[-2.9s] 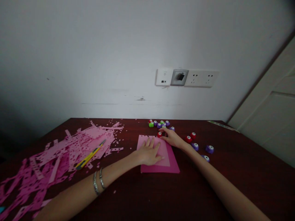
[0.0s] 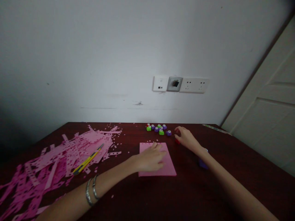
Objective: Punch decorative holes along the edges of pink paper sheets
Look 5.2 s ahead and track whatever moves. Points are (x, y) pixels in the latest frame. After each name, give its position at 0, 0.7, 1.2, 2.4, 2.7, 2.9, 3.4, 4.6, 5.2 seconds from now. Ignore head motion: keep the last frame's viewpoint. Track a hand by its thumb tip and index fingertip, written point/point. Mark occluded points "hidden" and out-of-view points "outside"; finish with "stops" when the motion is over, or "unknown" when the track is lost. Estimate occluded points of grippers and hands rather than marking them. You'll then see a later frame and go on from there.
purple craft punch: (169, 133) (169, 133) (170, 133) (159, 138) stops
left hand: (164, 164)/(168, 156) (157, 135)/(159, 138) (161, 133)/(161, 134) (158, 141)/(157, 140) (158, 141)/(157, 140) (158, 141)/(157, 140) (149, 144)/(149, 137) (141, 147)/(141, 144) (141, 145)/(141, 144)
right hand: (176, 135)/(174, 132) (172, 136)/(168, 132) (171, 135)/(171, 133) (160, 142)/(160, 139) (161, 142)/(160, 139) (161, 142)/(160, 139) (166, 143)/(165, 139) (167, 148)/(165, 143) (166, 143)/(166, 145)

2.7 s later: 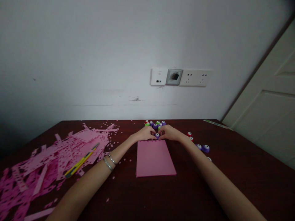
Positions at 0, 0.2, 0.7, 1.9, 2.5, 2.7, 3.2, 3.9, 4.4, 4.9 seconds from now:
light pink paper sheet: (155, 158) (155, 158) (155, 158) (154, 157) (154, 158) (155, 158) (154, 158) (149, 157) stops
left hand: (157, 139)/(155, 138) (157, 139)/(156, 138) (147, 142)/(146, 135) (139, 145)/(139, 142) (139, 143)/(139, 142) (140, 145)/(139, 142) (143, 143)/(141, 141) (142, 142)/(141, 142) stops
right hand: (159, 139)/(159, 136) (159, 139)/(159, 136) (165, 141)/(164, 136) (166, 145)/(164, 140) (165, 141)/(165, 142) (165, 140)/(165, 142) (165, 140)/(164, 141) stops

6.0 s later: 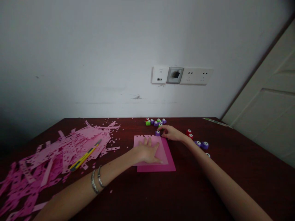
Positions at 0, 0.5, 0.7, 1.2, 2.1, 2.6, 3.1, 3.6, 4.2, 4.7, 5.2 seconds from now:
light pink paper sheet: (149, 150) (149, 149) (149, 149) (148, 150) (148, 150) (148, 150) (150, 149) (152, 152) (155, 153) stops
purple craft punch: (158, 133) (157, 133) (157, 133) (157, 133) (158, 134) (158, 133) (158, 134) (161, 131) (171, 132) (175, 133) hidden
left hand: (164, 165)/(159, 142) (163, 164)/(158, 141) (163, 161)/(158, 140) (158, 131)/(152, 134) (155, 133)/(155, 134) (158, 131)/(155, 134) (157, 172)/(154, 147) (155, 175)/(156, 152) (157, 174)/(160, 154) (158, 168)/(162, 152) (154, 126)/(157, 127)
right hand: (164, 135)/(157, 131) (164, 136)/(158, 132) (163, 134)/(159, 131) (160, 130)/(164, 132) (157, 131)/(165, 136) (158, 131)/(165, 135) (160, 136)/(157, 130) (162, 133)/(161, 128) (172, 134)/(171, 129) (176, 134)/(175, 129) (160, 128)/(164, 128)

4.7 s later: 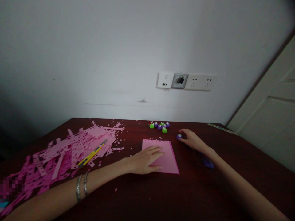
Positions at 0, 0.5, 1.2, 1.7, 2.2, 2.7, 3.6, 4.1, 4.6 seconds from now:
light pink paper sheet: (159, 155) (158, 156) (158, 156) (158, 156) (158, 156) (158, 156) (158, 156) (158, 155) (156, 145)
green craft punch: (165, 130) (164, 129) (164, 128) (159, 134) (158, 137) stops
left hand: (161, 170)/(166, 155) (158, 128)/(161, 131) (161, 129)/(163, 129) (158, 136)/(159, 134) (158, 138)/(157, 136) (146, 143)/(144, 139) (145, 141)/(142, 140) (144, 137)/(143, 138) (143, 128)/(142, 129)
right hand: (180, 138)/(179, 133) (163, 131)/(168, 131) (163, 130)/(166, 133) (160, 135)/(163, 138) (160, 138)/(159, 139) (166, 130)/(165, 128) (166, 140)/(162, 136) (167, 142)/(167, 138) (172, 137)/(171, 138)

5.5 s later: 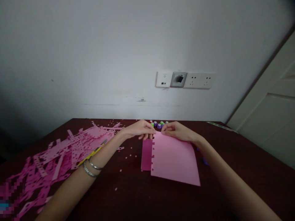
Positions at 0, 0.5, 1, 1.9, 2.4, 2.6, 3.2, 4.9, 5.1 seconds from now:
light pink paper sheet: (174, 158) (169, 160) (169, 157) (171, 156) (171, 155) (171, 154) stops
left hand: (156, 133)/(155, 136) (154, 141)/(152, 143) (153, 139)/(153, 140) (154, 139)/(153, 140) (155, 138)/(153, 140) (155, 138)/(153, 139) (155, 136)/(154, 138) (159, 136)/(157, 136) (158, 137)/(156, 136)
right hand: (162, 133)/(162, 136) (167, 141)/(166, 143) (169, 140)/(167, 142) (169, 138)/(167, 140) (169, 138)/(167, 140) (169, 137)/(167, 139) (169, 136)/(167, 139) (159, 134)/(166, 138) (159, 134)/(166, 138)

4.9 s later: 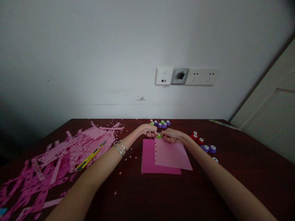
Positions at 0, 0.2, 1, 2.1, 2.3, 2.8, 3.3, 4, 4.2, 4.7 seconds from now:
light pink paper sheet: (171, 153) (171, 153) (171, 153) (170, 153) (170, 153) (165, 153) (161, 154) (160, 156) (160, 156) (165, 156)
dark pink paper sheet: (149, 158) (149, 158) (149, 158) (149, 158) (149, 158) (149, 158) (149, 158) (149, 158) (160, 174) (163, 173)
green craft punch: (159, 136) (159, 136) (159, 136) (159, 135) (160, 134) (165, 132) (174, 132) (177, 137) stops
left hand: (159, 137)/(158, 136) (159, 137)/(157, 136) (160, 134)/(156, 136) (162, 175)/(166, 156) (161, 177)/(165, 157) unknown
right hand: (160, 135)/(167, 138) (160, 135)/(167, 138) (160, 133)/(167, 138) (160, 137)/(158, 131) (161, 137)/(159, 130) (165, 134)/(165, 128) (173, 134)/(174, 129) (176, 145)/(174, 136) (174, 152)/(171, 140) (177, 152)/(173, 138)

